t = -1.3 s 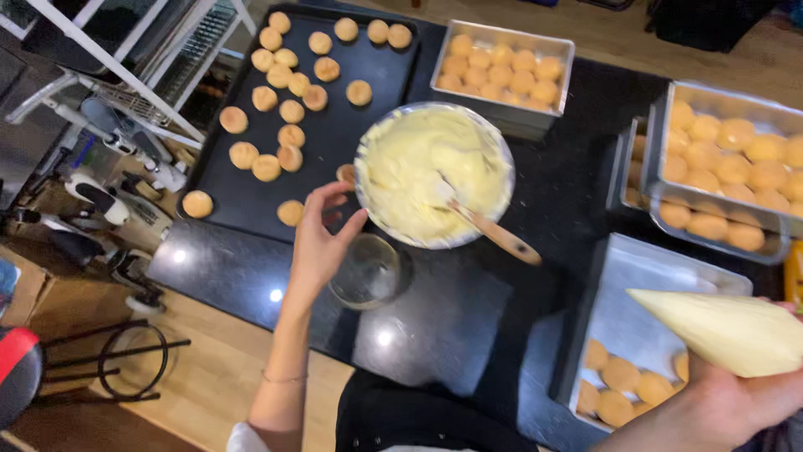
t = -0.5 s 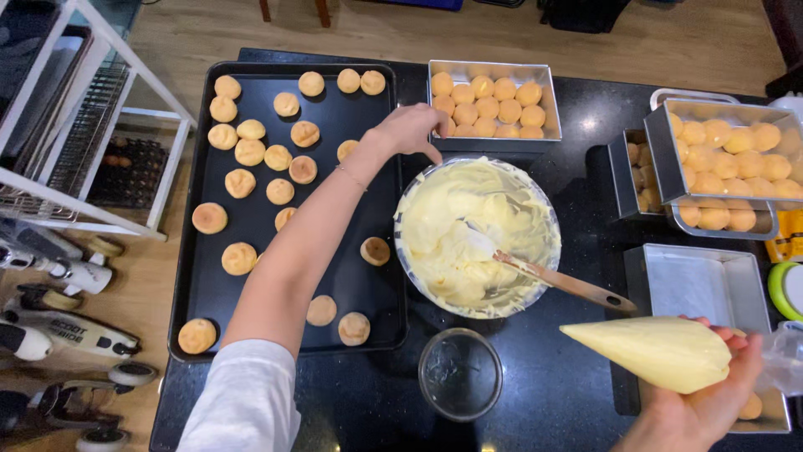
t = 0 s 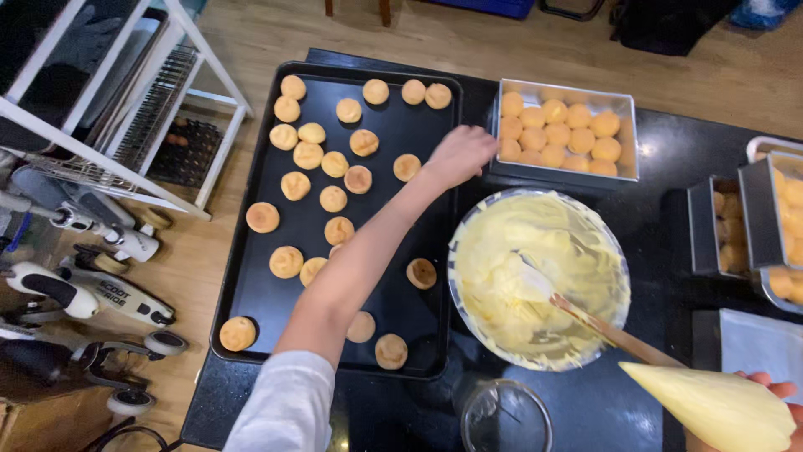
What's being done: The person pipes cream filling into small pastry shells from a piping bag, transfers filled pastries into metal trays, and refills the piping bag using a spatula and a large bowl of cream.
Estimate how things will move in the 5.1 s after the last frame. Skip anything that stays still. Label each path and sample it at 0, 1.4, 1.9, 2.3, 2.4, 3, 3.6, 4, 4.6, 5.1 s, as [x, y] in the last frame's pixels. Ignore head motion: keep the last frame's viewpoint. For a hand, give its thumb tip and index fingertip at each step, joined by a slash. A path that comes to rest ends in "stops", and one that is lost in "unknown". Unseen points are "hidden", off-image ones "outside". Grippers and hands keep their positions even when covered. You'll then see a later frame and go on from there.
cream-filled piping bag: [721, 408] outside outside outside outside outside outside outside outside outside
round golden pastry shell: [375, 92] [539, 361] outside outside outside outside outside outside [740, 381] [760, 416]
left hand: [479, 173]/[491, 153] [507, 359]/[529, 340] [654, 451]/[663, 429] outside outside outside outside outside [757, 389]/[741, 361] [790, 421]/[791, 398]
right hand: outside/[780, 403] outside outside outside outside outside outside outside outside outside

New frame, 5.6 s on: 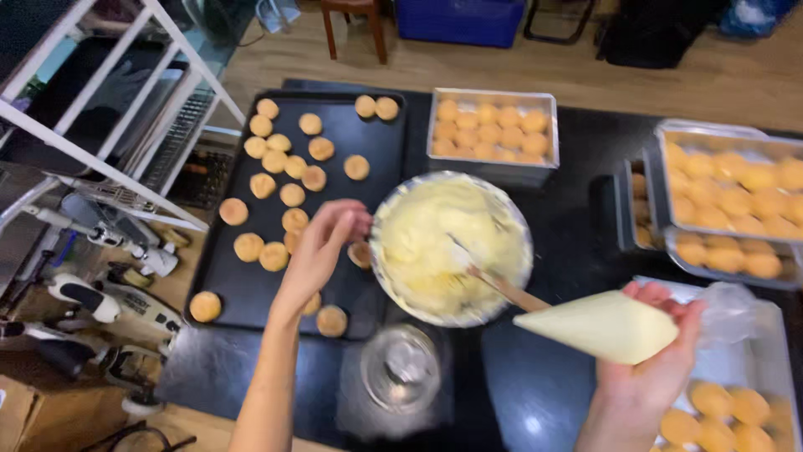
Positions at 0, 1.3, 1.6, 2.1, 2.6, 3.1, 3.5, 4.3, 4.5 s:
cream-filled piping bag: [609, 326] outside outside outside outside outside outside outside outside
round golden pastry shell: [386, 108] [513, 342] outside outside outside outside outside [723, 385] [682, 359]
left hand: [348, 216]/[361, 209] [486, 341]/[510, 330] outside/[664, 448] outside outside outside [773, 434]/[795, 421] [722, 356]/[724, 364] [659, 330]/[701, 345]
right hand: [706, 310]/[677, 318] outside outside outside outside outside outside outside outside

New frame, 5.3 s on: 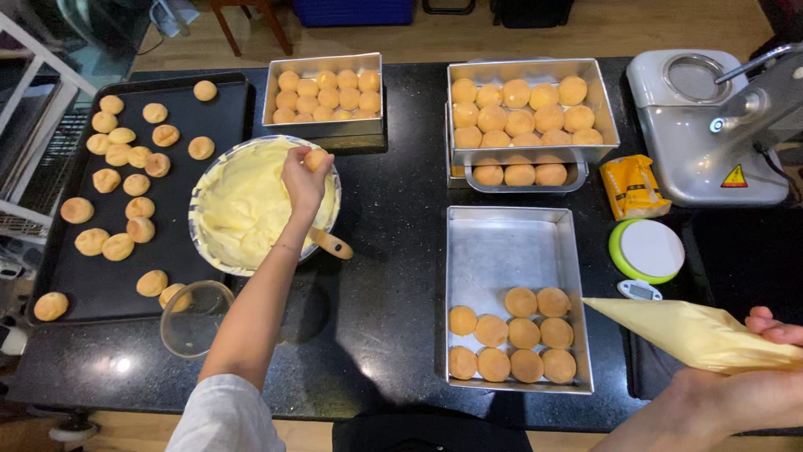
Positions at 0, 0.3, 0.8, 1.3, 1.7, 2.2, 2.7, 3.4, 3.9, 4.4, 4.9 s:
cream-filled piping bag: [696, 334] [692, 333] [751, 402] [730, 420] [658, 320] [676, 323] [672, 323] [720, 377] [709, 359] [699, 345] [692, 333]
round golden pastry shell: [316, 159] [335, 146] [490, 246] [426, 253] [280, 144] [291, 140] [287, 111] [453, 167] [256, 227] [296, 246] [306, 279]
left hand: [333, 155]/[309, 149] [350, 148]/[328, 132] [478, 233]/[490, 227] [405, 238]/[445, 240] [290, 137]/[281, 128] [311, 143]/[275, 128] [304, 112]/[267, 95] [429, 146]/[461, 150] [280, 238]/[259, 209] [309, 262]/[296, 230] [310, 300]/[302, 248]
right hand: outside/[770, 352] outside/[786, 357] outside outside [787, 344]/[749, 331] [761, 337]/[741, 327] [760, 346]/[742, 322] outside unknown

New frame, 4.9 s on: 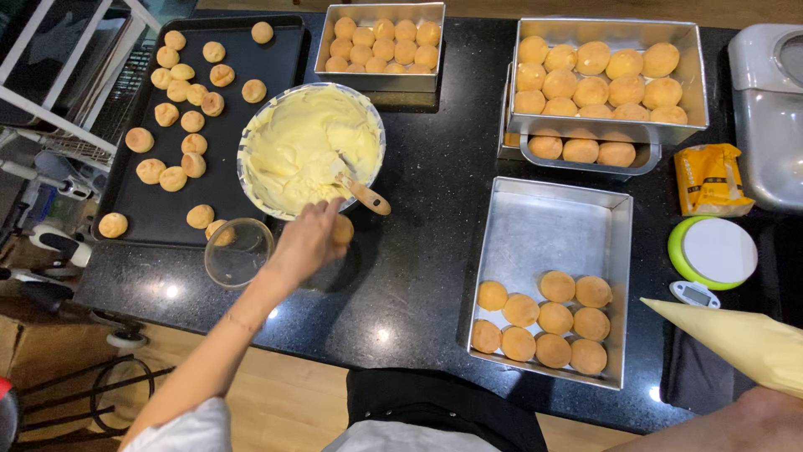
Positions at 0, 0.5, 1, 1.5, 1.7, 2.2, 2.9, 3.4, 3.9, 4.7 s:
cream-filled piping bag: [748, 344] outside [708, 365] [103, 212] [89, 210] [211, 135] [355, 172] [234, 190] [355, 276] [709, 387]
round golden pastry shell: [340, 230] [548, 272] [539, 277] stops
round golden pastry shell: [173, 178] [173, 178] [173, 178] [173, 178] [173, 178] [173, 178] [193, 168] [181, 172] [308, 231] [578, 303]
left hand: [342, 250]/[339, 199] [547, 287]/[548, 256] [515, 257]/[528, 234] [33, 66]/[140, 92] outside/[141, 63] [186, 103]/[180, 68] [207, 175]/[201, 166] [182, 185]/[212, 177] [304, 236]/[332, 228] [538, 304]/[555, 270]
right hand: outside outside outside [122, 159]/[148, 217] [71, 142]/[93, 205] [234, 99]/[264, 90] [394, 145]/[368, 159] [270, 189]/[248, 185] [438, 339]/[390, 312] outside

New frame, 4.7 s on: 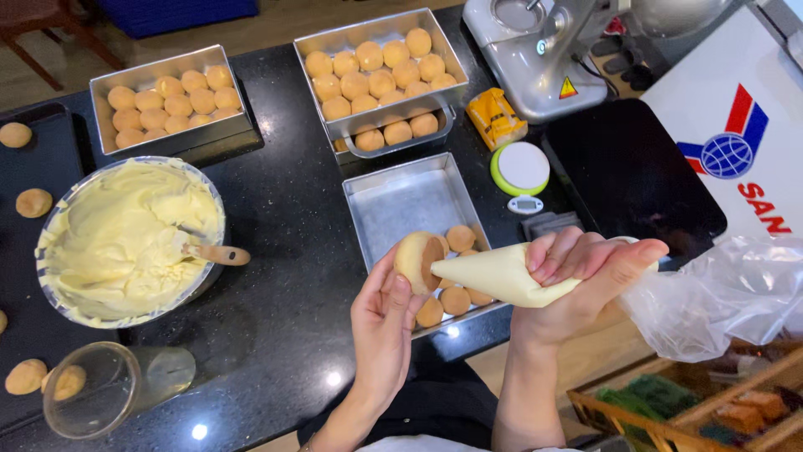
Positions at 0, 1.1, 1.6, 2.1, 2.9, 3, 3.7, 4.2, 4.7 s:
cream-filled piping bag: [521, 274] [483, 213] [597, 224] [609, 231] [584, 234] [571, 236] [504, 253] [504, 248] [528, 259]
round golden pastry shell: [420, 261] [403, 217] [444, 202] [456, 207] stops
round golden pastry shell: [392, 287] [392, 287] [392, 287] [392, 287] [399, 274] [399, 269] [415, 265] [416, 260] [394, 245]
left hand: [400, 277]/[404, 245] [373, 212]/[402, 198] [453, 208]/[440, 190] [394, 217]/[390, 204] [404, 286]/[396, 260] [411, 282]/[399, 257] [407, 273]/[420, 239] [410, 270]/[416, 235] [405, 263]/[398, 231]
right hand: [661, 263]/[582, 278] [540, 183]/[512, 201] [718, 197]/[674, 205] [724, 212]/[679, 209] [709, 206]/[656, 207] [695, 207]/[639, 204] [623, 221]/[566, 223] [613, 221]/[558, 225] [654, 223]/[597, 228]

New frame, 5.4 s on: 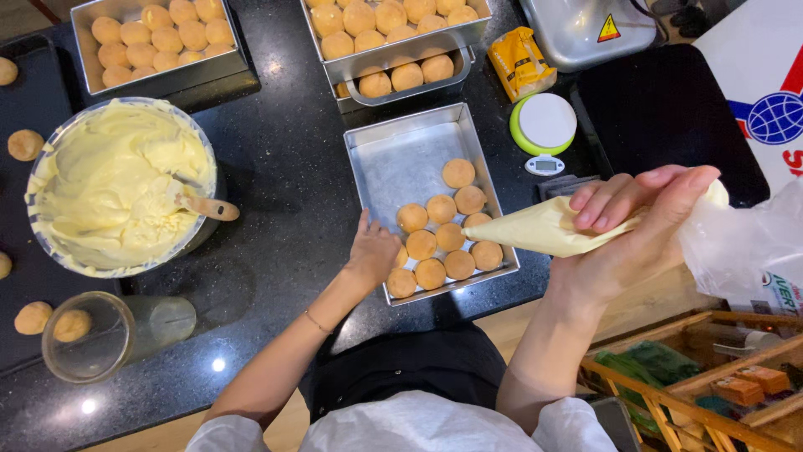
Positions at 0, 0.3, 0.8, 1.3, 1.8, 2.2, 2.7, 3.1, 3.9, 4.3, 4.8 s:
cream-filled piping bag: [558, 227] [554, 227] [306, 238] [227, 240] [78, 311] [292, 326] [488, 256] [505, 219] [468, 216] [460, 213] [448, 202]
round golden pastry shell: [398, 255] [381, 248] [381, 248] [381, 248] [381, 248] [381, 248] hidden hidden hidden hidden hidden
round golden pastry shell: hidden hidden outside outside outside [194, 291] [398, 255] [419, 227] [404, 219] [400, 218] [390, 212]
left hand: [392, 256]/[391, 241] [326, 248]/[317, 227] outside outside [54, 302]/[88, 272] [231, 291]/[256, 286] [389, 259]/[410, 235] [412, 239]/[419, 205] [378, 219]/[405, 190] [369, 217]/[400, 190] [362, 205]/[396, 184]
right hand: [715, 196]/[640, 198] [684, 191]/[626, 183] [350, 155]/[328, 179] [250, 185]/[244, 179] [101, 364]/[133, 297] [418, 437]/[376, 335] [648, 268]/[577, 243] [651, 201]/[585, 197] [570, 188]/[533, 178] [525, 188]/[507, 179] [474, 165]/[482, 143]

